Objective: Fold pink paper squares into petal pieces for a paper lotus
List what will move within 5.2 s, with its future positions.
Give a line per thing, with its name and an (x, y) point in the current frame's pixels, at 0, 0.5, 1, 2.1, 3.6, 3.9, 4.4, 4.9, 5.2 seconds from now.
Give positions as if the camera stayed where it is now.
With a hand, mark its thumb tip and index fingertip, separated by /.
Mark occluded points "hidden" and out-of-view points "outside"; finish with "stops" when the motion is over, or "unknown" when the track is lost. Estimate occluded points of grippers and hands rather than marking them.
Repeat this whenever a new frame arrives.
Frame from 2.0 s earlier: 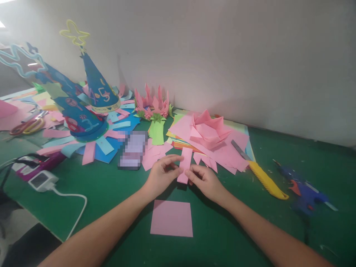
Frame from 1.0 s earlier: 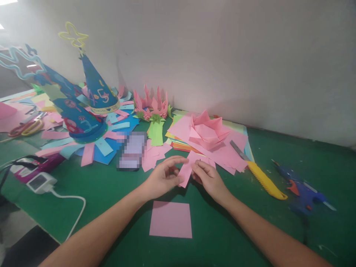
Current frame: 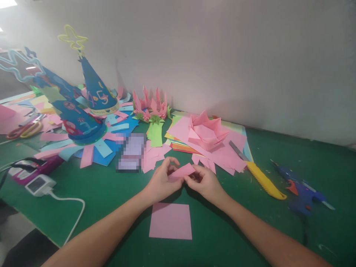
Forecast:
folded pink paper piece: (181, 173) (181, 173) (172, 159) (181, 171) (179, 165) (179, 170) (182, 166) stops
left hand: (183, 181)/(179, 167) (177, 180)/(177, 166) (165, 169)/(164, 155) (177, 166)/(174, 160) (170, 165)/(176, 168) (171, 170)/(180, 172) (173, 173)/(178, 173) (172, 173)/(178, 174) (174, 172)/(178, 176)
right hand: (185, 177)/(185, 178) (184, 177)/(187, 180) (199, 165)/(203, 169) (189, 170)/(185, 172) (183, 179)/(182, 181) (181, 180)/(178, 174) (181, 182)/(180, 184) (180, 178)/(183, 182) (182, 175)/(185, 180)

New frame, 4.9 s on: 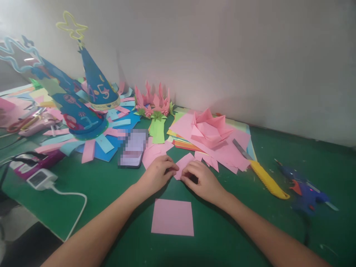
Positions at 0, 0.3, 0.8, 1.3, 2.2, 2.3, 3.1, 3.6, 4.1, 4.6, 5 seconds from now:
folded pink paper piece: (184, 165) (183, 164) (184, 163) (184, 163) (186, 163) (186, 163) (186, 165) (186, 164) (182, 175) (183, 177) (187, 185)
left hand: (174, 170)/(180, 172) (176, 169)/(180, 174) (177, 173)/(179, 172) (176, 174)/(179, 172) (177, 173)/(178, 171) (176, 173)/(178, 171) (177, 174)/(181, 175) (174, 173)/(180, 174) (173, 169)/(173, 167) (171, 174)/(178, 179) (174, 178)/(179, 183)
right hand: (182, 175)/(185, 179) (185, 173)/(187, 177) (183, 173)/(187, 177) (184, 173)/(186, 177) (185, 181)/(181, 178) (184, 182)/(180, 178) (192, 179)/(190, 183) (190, 182)/(183, 181) (184, 190)/(176, 186) (185, 184)/(181, 180) (187, 170)/(180, 159)

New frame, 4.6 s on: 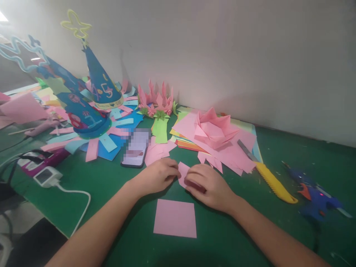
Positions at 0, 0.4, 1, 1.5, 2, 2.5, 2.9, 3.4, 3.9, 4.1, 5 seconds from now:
folded pink paper piece: (186, 178) (190, 186) (190, 188) stops
left hand: (173, 174)/(181, 180) (177, 178)/(181, 183) (175, 179)/(180, 185) (177, 179)/(181, 185) (176, 179)/(181, 183) (177, 181)/(182, 184) (176, 182)/(182, 184) (177, 182)/(182, 185) (176, 183)/(181, 185) (177, 183)/(182, 185) (175, 177)/(181, 181)
right hand: (188, 184)/(184, 181) (190, 171)/(183, 159) (187, 171)/(184, 174) (188, 174)/(184, 176) (189, 175)/(184, 176) (189, 179)/(181, 177) stops

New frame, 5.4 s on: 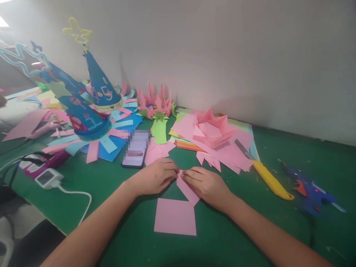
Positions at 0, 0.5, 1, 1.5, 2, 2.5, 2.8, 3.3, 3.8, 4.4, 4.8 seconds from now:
folded pink paper piece: (189, 188) (189, 188) (190, 186) (192, 185) (188, 181) (188, 182) (188, 184) stops
left hand: (175, 177)/(179, 181) (179, 180)/(183, 180) (178, 181)/(182, 180) (177, 183)/(185, 183) (183, 168)/(177, 161) (186, 168)/(178, 166) (184, 170)/(181, 166) (184, 171)/(177, 164) (186, 168)/(183, 166) (183, 166)/(181, 172) (182, 166)/(180, 172)
right hand: (189, 181)/(180, 177) (192, 178)/(184, 178) (197, 173)/(190, 176) (189, 170)/(187, 170) (188, 167)/(189, 169) (188, 166)/(190, 173) (188, 168)/(190, 174) stops

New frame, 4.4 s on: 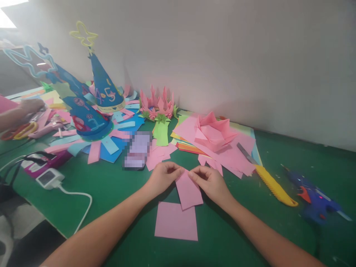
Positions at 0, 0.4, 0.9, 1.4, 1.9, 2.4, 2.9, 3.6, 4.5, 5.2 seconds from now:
left hand: (184, 169)/(183, 175) (184, 169)/(181, 175) (186, 170)/(182, 177) (184, 167)/(182, 173) (182, 168)/(180, 164) (182, 171)/(182, 171) (182, 184)/(186, 185) (179, 177)/(187, 180) stops
right hand: (189, 173)/(190, 179) (189, 173)/(191, 180) (188, 175)/(189, 181) (190, 173)/(186, 179) (187, 173)/(187, 165) (190, 171)/(188, 171) (191, 172)/(188, 168) (190, 175)/(187, 178) stops

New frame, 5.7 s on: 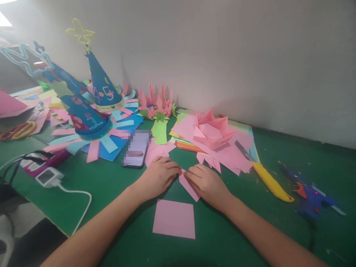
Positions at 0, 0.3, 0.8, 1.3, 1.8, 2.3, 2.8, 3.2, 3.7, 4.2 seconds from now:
folded pink paper piece: (190, 185) (190, 185) (191, 185) (185, 171) (183, 169) stops
left hand: (176, 174)/(182, 176) (177, 175)/(184, 175) (179, 176)/(183, 178) (177, 174)/(173, 175) (175, 172)/(179, 176) (173, 175)/(180, 172) (174, 174)/(183, 174) (174, 174)/(182, 171) stops
right hand: (189, 177)/(185, 178) (189, 177)/(187, 179) (197, 177)/(202, 186) (183, 190)/(178, 178) (185, 182)/(181, 180) (184, 181)/(181, 179) (184, 181)/(182, 179) (188, 174)/(185, 175) (184, 180)/(182, 179) (184, 179)/(183, 181)

